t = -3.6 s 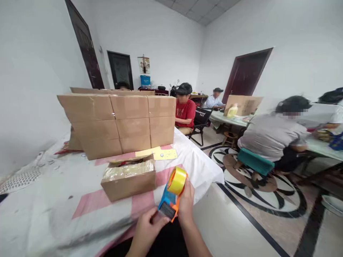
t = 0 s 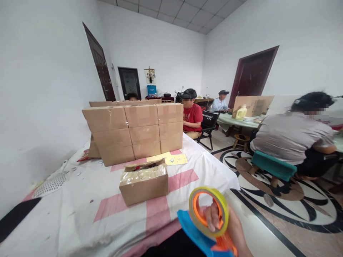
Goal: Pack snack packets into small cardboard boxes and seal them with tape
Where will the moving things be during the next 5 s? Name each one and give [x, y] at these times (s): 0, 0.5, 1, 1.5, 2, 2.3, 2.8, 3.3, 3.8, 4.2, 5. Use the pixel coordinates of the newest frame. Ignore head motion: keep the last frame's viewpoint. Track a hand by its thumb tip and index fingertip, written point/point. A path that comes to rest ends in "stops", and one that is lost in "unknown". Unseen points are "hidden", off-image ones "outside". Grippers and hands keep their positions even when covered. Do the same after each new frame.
blue and orange tape dispenser with yellow roll: [206, 223] [183, 170] [182, 170] [173, 172] stops
strip of clear tape: hidden hidden [134, 226] [146, 210] [150, 189] [144, 199] [143, 198] [147, 177] [125, 170] [126, 173] [129, 173]
right hand: [214, 196]/[211, 222] [188, 157]/[183, 163] [187, 163]/[187, 166] [146, 202]/[146, 203] [159, 178]/[161, 183] [145, 198]/[146, 191] [140, 195]/[145, 197] [160, 171]/[163, 176] [123, 168]/[126, 171] [129, 168]/[130, 172] [127, 170]/[134, 168]

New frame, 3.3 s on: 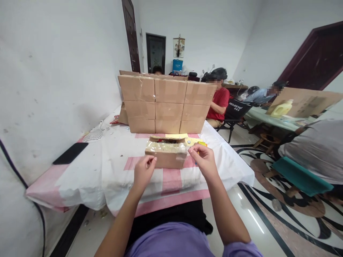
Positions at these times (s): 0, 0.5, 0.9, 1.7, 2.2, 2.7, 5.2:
small cardboard box: [167, 153] [163, 153] [164, 153] [165, 153] [165, 153] [169, 153] [188, 143]
strip of clear tape: [171, 151] [151, 141] [151, 144] [153, 144] [154, 143] [166, 143] hidden
left hand: [156, 158]/[155, 160] [150, 148]/[145, 135] [152, 149]/[145, 136] [152, 150]/[153, 147] [151, 150]/[153, 147] [152, 150]/[153, 147] [152, 151]/[150, 145]
right hand: [188, 149]/[189, 154] [153, 138]/[155, 141] [154, 139]/[154, 143] [151, 141]/[157, 141] [154, 138]/[159, 137] [179, 141]/[180, 145] [198, 163]/[203, 151]

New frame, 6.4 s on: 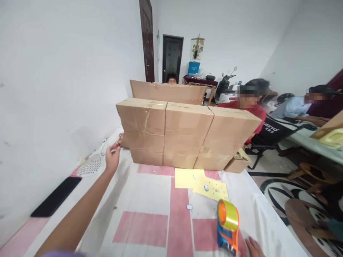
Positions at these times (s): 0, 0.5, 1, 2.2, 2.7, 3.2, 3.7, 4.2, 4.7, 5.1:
blue and orange tape dispenser with yellow roll: [228, 226] [228, 226] [226, 217] [226, 223] stops
small cardboard box: [125, 141] [119, 130] [99, 179] [157, 212] [155, 215] [155, 215] [155, 215] [156, 214] [156, 214] [157, 218]
red snack packet: [117, 145] [117, 145] [117, 145] [117, 145] [121, 152] [128, 165] [144, 191] [148, 222] [153, 211] hidden
left hand: [120, 146]/[119, 146] [110, 124]/[109, 124] [63, 194]/[68, 191] [114, 186]/[124, 185] unknown

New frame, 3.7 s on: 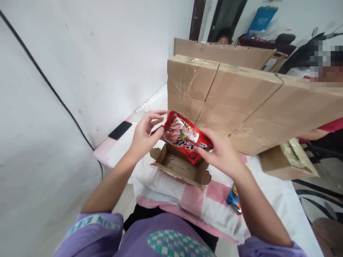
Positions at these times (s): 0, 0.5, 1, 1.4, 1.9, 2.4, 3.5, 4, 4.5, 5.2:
blue and orange tape dispenser with yellow roll: [235, 198] [235, 198] [235, 198] [235, 198] [242, 197] [241, 197] [234, 237] [268, 232] [250, 193] [272, 209]
red snack packet: [186, 136] [178, 163] [183, 158] hidden hidden hidden hidden hidden hidden hidden
strip of clear tape: hidden hidden hidden hidden hidden hidden hidden hidden [168, 203] [178, 203]
left hand: [162, 128]/[159, 122] [159, 152]/[160, 145] [166, 161]/[166, 146] [169, 160]/[175, 152] [176, 169]/[180, 159] [179, 169]/[181, 158] unknown
right hand: [198, 146]/[194, 130] [190, 165]/[187, 156] [205, 171]/[199, 168] [205, 166]/[201, 159] [252, 195]/[251, 193] [249, 198]/[243, 189] [282, 254]/[251, 237] [300, 237]/[283, 227] [254, 185]/[269, 190] [309, 219]/[311, 215]

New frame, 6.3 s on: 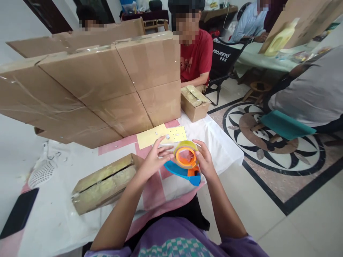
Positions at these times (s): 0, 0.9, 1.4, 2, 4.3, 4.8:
blue and orange tape dispenser with yellow roll: [184, 162] [195, 143] stops
small cardboard box: [106, 184] [106, 184] [103, 183] [106, 182] [184, 97] [184, 97]
strip of clear tape: [166, 145] [118, 188] [107, 180] [116, 179] hidden hidden
left hand: [173, 155]/[164, 137] [129, 201]/[122, 173] [104, 193]/[100, 177] [107, 196]/[109, 188] unknown
right hand: [196, 150]/[193, 141] [114, 186]/[107, 192] [112, 170]/[113, 173] [134, 193]/[126, 162] [217, 165]/[219, 163] [182, 154]/[179, 148]

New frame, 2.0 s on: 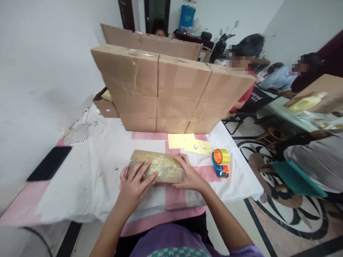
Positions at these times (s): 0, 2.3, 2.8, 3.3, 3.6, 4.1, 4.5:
small cardboard box: [157, 168] [240, 122] stops
small cardboard box: [106, 104] hidden hidden [176, 184] [178, 183] [178, 179] [180, 178]
right hand: [175, 187]/[174, 157] [242, 191]/[242, 190] [227, 169]/[222, 163] [189, 184]/[196, 166] [197, 181]/[202, 158] [210, 178]/[204, 176] [211, 172]/[207, 176]

